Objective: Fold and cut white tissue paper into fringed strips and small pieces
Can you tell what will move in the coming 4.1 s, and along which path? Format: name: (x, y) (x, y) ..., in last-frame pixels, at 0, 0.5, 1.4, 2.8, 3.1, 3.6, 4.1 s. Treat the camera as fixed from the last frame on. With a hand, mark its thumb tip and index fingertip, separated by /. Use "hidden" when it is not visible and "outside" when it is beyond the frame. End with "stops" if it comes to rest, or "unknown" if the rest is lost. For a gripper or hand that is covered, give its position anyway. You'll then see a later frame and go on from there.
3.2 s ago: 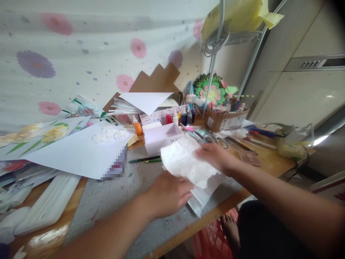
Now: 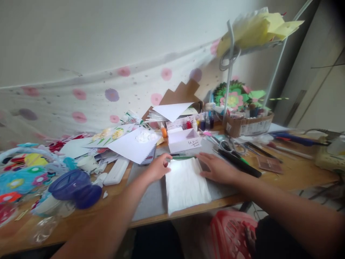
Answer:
crinkled white tissue sheets: (186, 183) (184, 184) (184, 177) hidden (191, 189) (184, 179) (190, 178)
left hand: (173, 170)/(175, 160) (174, 162)/(174, 163) (172, 167)/(175, 162) (173, 163)/(169, 162) (171, 165)/(170, 167) (168, 163)/(166, 165) (166, 153)/(179, 158)
right hand: (202, 171)/(197, 154) (194, 164)/(194, 158) (194, 160)/(189, 155) unknown

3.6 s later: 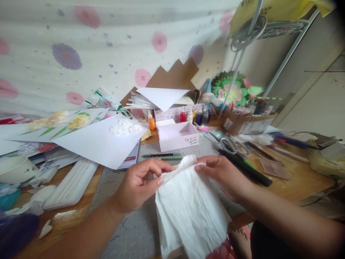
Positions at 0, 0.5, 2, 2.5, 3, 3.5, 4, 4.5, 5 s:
crinkled white tissue sheets: (193, 207) (231, 238) hidden hidden hidden hidden hidden hidden hidden
left hand: (163, 177)/(160, 182) (174, 180)/(194, 180) unknown
right hand: (194, 167)/(194, 171) (251, 211)/(244, 206) unknown

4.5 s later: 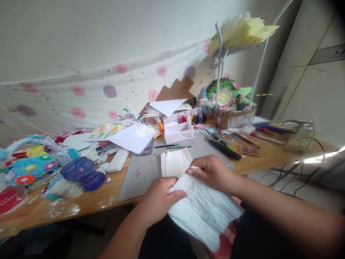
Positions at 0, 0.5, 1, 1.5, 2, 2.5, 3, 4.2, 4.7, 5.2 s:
crinkled white tissue sheets: (204, 209) (216, 188) (204, 193) (191, 180) (192, 183) (199, 173) (200, 177) (202, 192) (202, 193) (190, 176)
flat stack of white tissues: (176, 163) (176, 163) (178, 164) (174, 163) (166, 160) stops
left hand: (185, 192)/(179, 198) (168, 181)/(165, 188) (169, 154)/(169, 156) (172, 160)/(175, 154) (171, 174)/(170, 166) (169, 175)/(181, 161) (188, 172)/(188, 161) (184, 199)/(186, 203) (165, 161)/(161, 163) (166, 158)/(167, 155)
right hand: (186, 172)/(195, 180) (204, 168)/(208, 177) (197, 170)/(203, 181) (202, 144)/(206, 157) (207, 152)/(204, 161) (215, 152)/(210, 154) (214, 151)/(214, 153) (201, 162)/(201, 169) (199, 173)/(195, 181) (198, 145)/(198, 154)

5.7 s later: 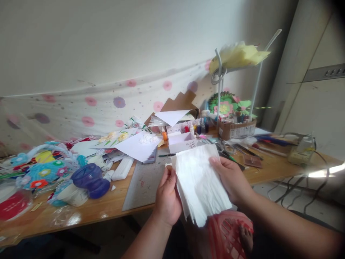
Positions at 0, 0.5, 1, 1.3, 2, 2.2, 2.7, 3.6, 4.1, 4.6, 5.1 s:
crinkled white tissue sheets: (201, 183) (204, 182) (202, 180) (200, 179) (200, 181) (196, 182) (198, 196) (203, 197) (198, 195) (202, 191) (207, 181)
left hand: (175, 171)/(176, 171) (178, 169)/(184, 165) (167, 169)/(183, 159) (185, 174)/(186, 162) (183, 174)/(186, 167) (180, 173)/(184, 168) (188, 196)/(191, 187) (171, 163)/(169, 167) (172, 174)/(177, 167) (177, 178)/(182, 165) (181, 188)/(187, 166)
right hand: (209, 159)/(209, 165) (211, 158)/(208, 161) (210, 157)/(210, 164) (209, 159)/(208, 165) (208, 161)/(209, 166) (209, 162)/(209, 155) (200, 171)/(202, 179) (201, 170)/(203, 181) (206, 164)/(205, 175) (211, 164)/(208, 173) (213, 161)/(216, 175)

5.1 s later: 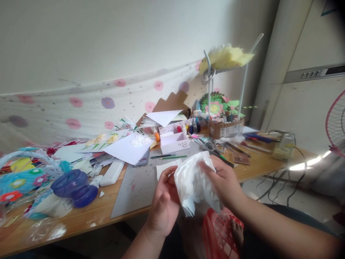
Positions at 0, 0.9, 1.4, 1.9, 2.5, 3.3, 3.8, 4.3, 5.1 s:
crinkled white tissue sheets: (195, 183) (191, 192) (190, 195) (185, 190) (181, 184) (185, 183) (180, 185) (173, 170) (174, 193)
flat stack of white tissues: (165, 170) (165, 170) (165, 170) (169, 178) hidden hidden hidden hidden hidden
left hand: (167, 193)/(175, 168) (174, 181)/(176, 169) (174, 188)/(180, 182) (161, 171)/(155, 174) (159, 172)/(159, 172) (176, 181)/(168, 161) (162, 180)/(165, 168) (161, 169)/(163, 165) (159, 191)/(162, 197)
right hand: (201, 162)/(205, 175) (196, 168)/(194, 171) (191, 175)/(191, 177) unknown

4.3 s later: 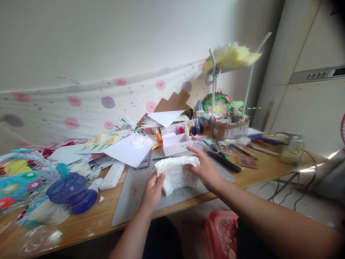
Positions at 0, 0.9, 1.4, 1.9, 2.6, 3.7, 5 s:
crinkled white tissue sheets: (179, 174) (183, 201) (202, 184) (194, 174) (182, 189) (192, 176) (187, 182)
left hand: (166, 173)/(167, 168) (166, 198)/(169, 206) (184, 176)/(182, 164) (181, 165)/(184, 162) (180, 174)/(180, 182) (172, 172)/(165, 165) (171, 177)/(177, 174)
right hand: (186, 165)/(188, 148) (203, 187)/(187, 181) (212, 174)/(208, 173) unknown

